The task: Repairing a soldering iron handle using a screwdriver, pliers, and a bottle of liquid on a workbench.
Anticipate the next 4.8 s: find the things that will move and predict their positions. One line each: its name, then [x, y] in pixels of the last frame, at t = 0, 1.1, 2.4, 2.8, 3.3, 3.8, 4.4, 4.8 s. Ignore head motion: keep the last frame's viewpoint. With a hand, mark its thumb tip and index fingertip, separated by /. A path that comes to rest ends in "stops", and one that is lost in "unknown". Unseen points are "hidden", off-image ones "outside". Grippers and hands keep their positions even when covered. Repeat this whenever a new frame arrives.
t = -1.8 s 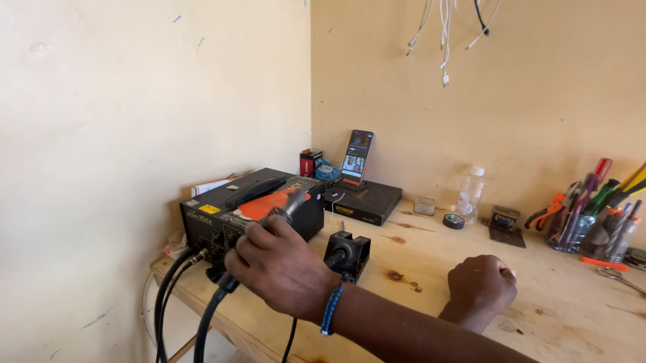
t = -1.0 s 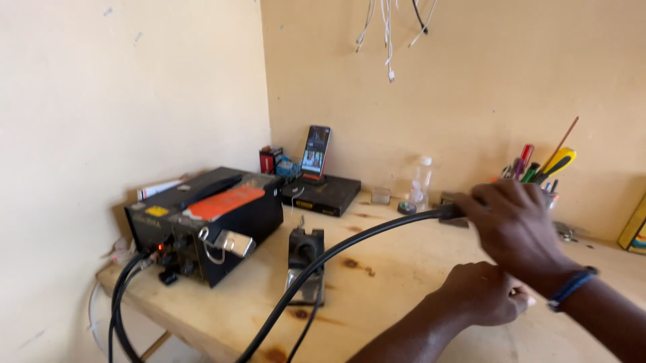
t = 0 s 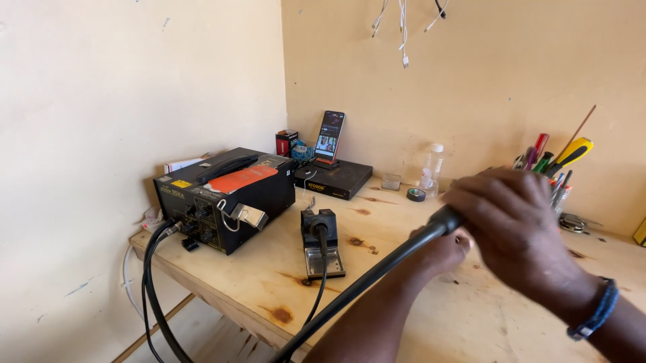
black hot-air soldering handle: [490, 197] [567, 190] [485, 263] [477, 250] [489, 244] [492, 245] [493, 256] [489, 266]
left hand: [470, 235]/[454, 242] [390, 237]/[389, 245] [497, 265]/[497, 269] [483, 265]/[478, 241] [488, 262]/[489, 233] [491, 264]/[493, 234] [493, 273]/[495, 245] [496, 278]/[509, 244]
right hand: [457, 210]/[447, 197] [550, 200]/[521, 181] [502, 289]/[469, 271] [570, 261]/[558, 255] [548, 265]/[546, 260] stops

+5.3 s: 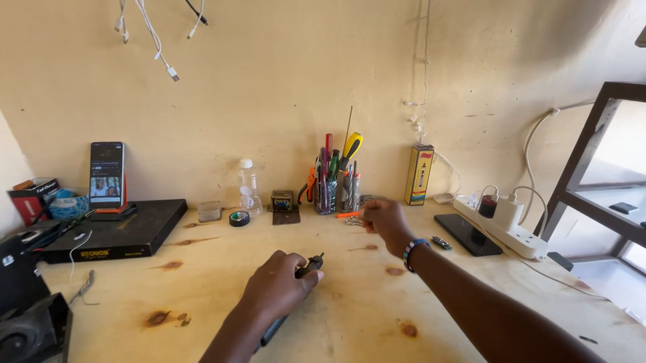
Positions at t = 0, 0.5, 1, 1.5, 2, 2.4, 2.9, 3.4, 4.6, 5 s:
black hot-air soldering handle: [301, 277] [304, 269] [305, 268] [305, 269] [306, 269] [304, 270] [296, 294] [301, 293] [295, 298] [295, 297]
orange and black needle-nose pliers: [312, 185] [312, 185] [312, 185] [309, 178] [306, 171] [308, 126] [332, 157] [307, 210] [283, 222] [294, 207]
left hand: [320, 271]/[303, 262] [320, 271]/[307, 261] [319, 270]/[308, 260] [319, 274]/[306, 265] [320, 277]/[309, 267] [321, 276]/[307, 263] [312, 254]/[311, 260] [307, 257]/[294, 223] [289, 215]/[288, 209] [304, 202]/[303, 200]
right hand: [363, 215]/[361, 215] [358, 163]/[350, 161] [328, 147]/[325, 153] [304, 189]/[308, 192] [299, 187]/[303, 185] [306, 137]/[301, 130] [331, 158]/[334, 163] [308, 199]/[307, 199] [323, 259]/[326, 246] [322, 259]/[325, 245]

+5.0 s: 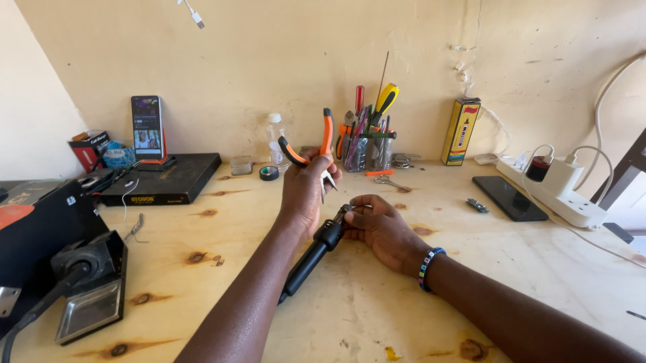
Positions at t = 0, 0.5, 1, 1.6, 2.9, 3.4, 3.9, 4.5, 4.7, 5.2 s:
orange and black needle-nose pliers: [319, 163] [324, 173] [310, 173] [313, 173] [323, 175] stops
left hand: [329, 158]/[329, 157] [339, 155]/[338, 150] [322, 149]/[326, 151] [326, 159]/[316, 160] [339, 159]/[331, 144] [341, 162]/[333, 146] [339, 166]/[322, 160] [333, 162]/[320, 159] [335, 161]/[319, 153] [336, 162]/[321, 152]

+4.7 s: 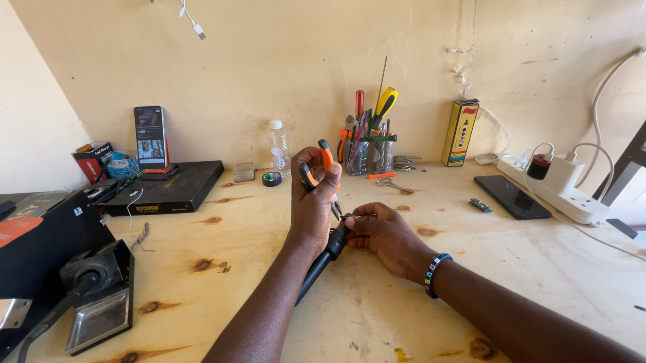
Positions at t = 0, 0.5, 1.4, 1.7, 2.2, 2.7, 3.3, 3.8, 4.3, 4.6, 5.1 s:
black hot-air soldering handle: [327, 255] [328, 253] [332, 250] [332, 251] [333, 252] [331, 254] [326, 242] stops
orange and black needle-nose pliers: [324, 178] [326, 179] [325, 184] [322, 185] [324, 186] [317, 185] [322, 186] [316, 183] [315, 180] [310, 181] [292, 177]
red-handled screwdriver: [359, 105] [359, 105] [359, 105] [359, 105] [359, 105] [359, 105] [358, 103] [356, 101] [356, 17] [398, 133] [420, 140]
left hand: [338, 163]/[322, 156] [338, 163]/[323, 154] [350, 175]/[336, 166] [347, 169]/[334, 172] [349, 178]/[338, 172] [342, 180]/[332, 174] [348, 183]/[337, 188] [343, 185]/[332, 187] [341, 181]/[332, 183] [334, 177]/[327, 174] [315, 173]/[306, 168]
right hand: [348, 221]/[353, 213] [348, 220]/[353, 213] [348, 220]/[354, 214] [347, 220]/[354, 215] [346, 224]/[351, 218] [348, 233]/[352, 221] [387, 185]/[385, 184] [350, 107]/[355, 103] [376, 28]/[373, 15] [423, 128]/[421, 120] [438, 122]/[440, 115]

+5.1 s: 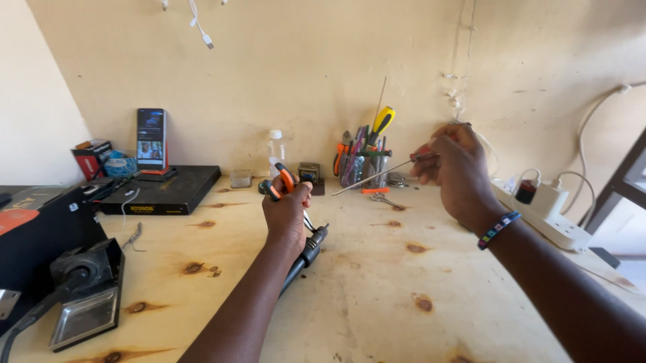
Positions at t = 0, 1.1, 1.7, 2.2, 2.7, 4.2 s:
black hot-air soldering handle: [306, 257] [294, 252] [291, 253] [290, 254] [300, 253] [313, 247]
orange and black needle-nose pliers: [287, 189] [274, 190] [275, 190] [273, 190] [281, 186] [287, 187]
red-handled screwdriver: [409, 161] [365, 190] [362, 192] [356, 195] [368, 210] [375, 216]
left hand: [309, 186]/[301, 181] [294, 184]/[284, 178] [294, 185]/[285, 179] [293, 185]/[284, 179] [305, 188]/[296, 188] [312, 190]/[303, 184]
right hand: [428, 145]/[430, 139] [379, 177]/[381, 171] [374, 176]/[372, 182] [369, 188]/[362, 186] [383, 212]/[372, 215] [387, 221]/[374, 225]

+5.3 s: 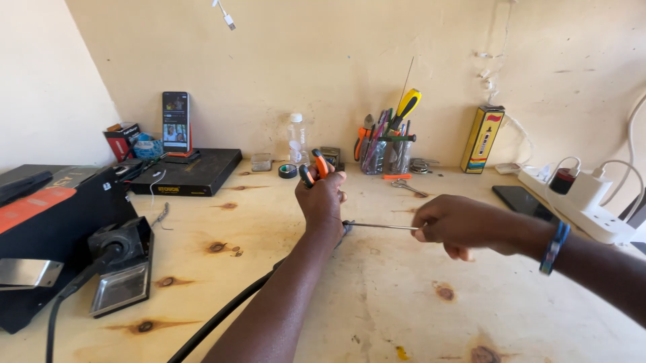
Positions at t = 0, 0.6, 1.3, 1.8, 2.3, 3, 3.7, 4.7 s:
black hot-air soldering handle: [344, 231] [342, 233] [338, 232] [341, 233] [322, 259] [320, 252] [318, 228] [317, 230]
orange and black needle-nose pliers: [318, 171] [315, 172] [306, 176] [302, 175] [289, 166] [302, 212] hidden hidden
red-handled screwdriver: [416, 229] [415, 237] [433, 223] [434, 227] [434, 227] [434, 227] hidden hidden
left hand: [342, 174]/[332, 169] [341, 174]/[332, 170] [331, 174]/[323, 171] [325, 170]/[317, 171] [311, 176]/[304, 178] [313, 216]/[292, 203] [348, 169]/[353, 202] [355, 190]/[359, 203]
right hand: [414, 238]/[419, 242] [420, 242]/[429, 253] [437, 225]/[435, 231] [364, 229]/[359, 214] [350, 243]/[346, 221] [348, 231]/[351, 205] [361, 194]/[359, 182] [360, 197]/[359, 191]

